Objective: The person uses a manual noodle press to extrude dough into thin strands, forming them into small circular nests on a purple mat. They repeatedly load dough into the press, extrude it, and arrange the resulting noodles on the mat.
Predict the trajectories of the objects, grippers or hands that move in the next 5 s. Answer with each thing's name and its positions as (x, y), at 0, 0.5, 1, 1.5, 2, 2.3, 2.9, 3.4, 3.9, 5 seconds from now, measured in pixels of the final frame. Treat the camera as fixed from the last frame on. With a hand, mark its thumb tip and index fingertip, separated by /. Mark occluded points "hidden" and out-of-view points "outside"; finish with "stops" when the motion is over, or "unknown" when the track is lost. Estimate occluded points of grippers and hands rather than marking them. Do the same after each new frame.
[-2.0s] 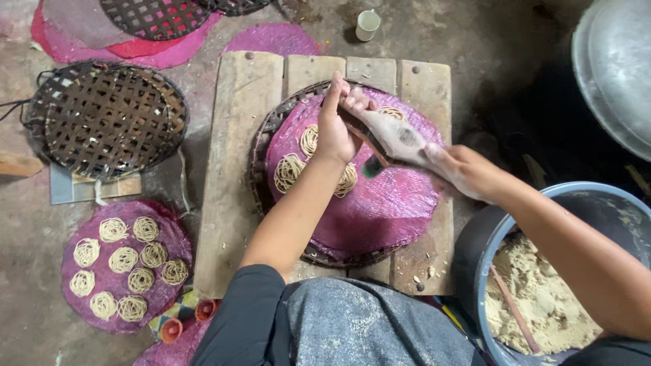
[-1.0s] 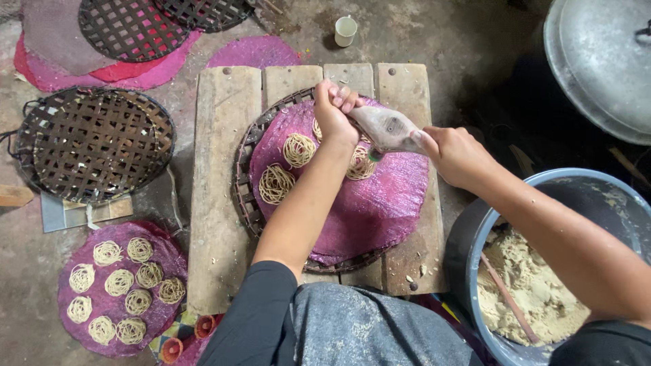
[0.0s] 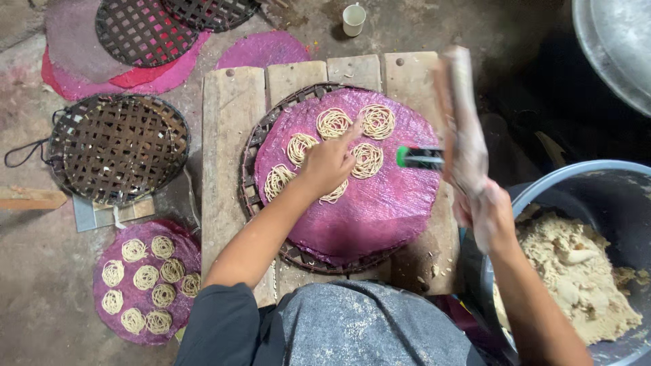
wooden noodle press: (463, 155) (493, 187) (497, 191) (501, 188) (499, 187) (495, 184) (433, 204) (341, 300) (399, 213) (531, 284)
left hand: (352, 154)/(356, 117) (324, 213)/(310, 205) (314, 199)/(309, 197) (312, 194)/(307, 196) (300, 189)/(307, 177) (300, 189)/(307, 163) (339, 211)/(337, 173) (333, 303)/(360, 278) (382, 237)/(398, 239) (555, 301)/(573, 270)
right hand: (495, 189)/(462, 192) (507, 229)/(475, 225) (510, 234)/(471, 220) (513, 230)/(472, 221) (511, 229)/(475, 222) (508, 230)/(473, 228) (449, 247)/(440, 228) (403, 323)/(405, 275) (570, 323)/(586, 314) (495, 329)/(494, 343)

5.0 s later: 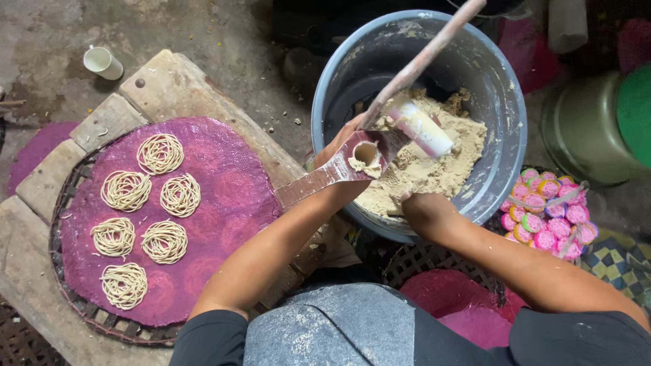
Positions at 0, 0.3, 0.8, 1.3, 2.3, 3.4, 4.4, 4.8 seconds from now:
wooden noodle press: (364, 155) (360, 145) (348, 140) (337, 121) (360, 98) (347, 121) (302, 122) (191, 156)
thin wooden spatula: hidden hidden (444, 135) (459, 122) (421, 130) (463, 124) (414, 139) (414, 139)
lump of pale dough: hidden hidden (379, 141) (349, 125) (379, 100) (359, 125) (312, 122) (191, 159)
left hand: (387, 152)/(376, 120) (379, 144)/(368, 115) (371, 154)/(364, 102) (356, 136)/(355, 91) (372, 116)/(349, 50) (366, 147)/(371, 94) (330, 124)/(313, 94) (177, 144)/(146, 106)
right hand: (401, 200)/(412, 210) (411, 216)/(407, 210) (434, 149)/(425, 138) (481, 138)/(466, 127) (418, 145)/(412, 131) (457, 136)/(447, 126) (351, 143)/(349, 116) (226, 163)/(192, 156)

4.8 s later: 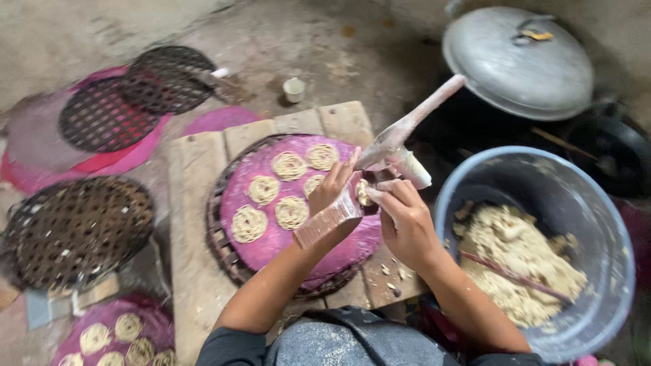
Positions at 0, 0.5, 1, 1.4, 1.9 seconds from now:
wooden noodle press: (360, 190) (294, 187) (304, 187) (290, 219) (303, 257)
lump of pale dough: (363, 192) (297, 187) (298, 208) (299, 225) hidden
left hand: (358, 178)/(357, 147) (307, 189)/(288, 159) (318, 211)/(323, 198) (311, 242)/(308, 217) (315, 272)/(307, 244)
right hand: (385, 208)/(372, 191) (326, 187)/(292, 174) (372, 139)/(382, 71) (359, 207)/(351, 144) (315, 274)/(293, 258)

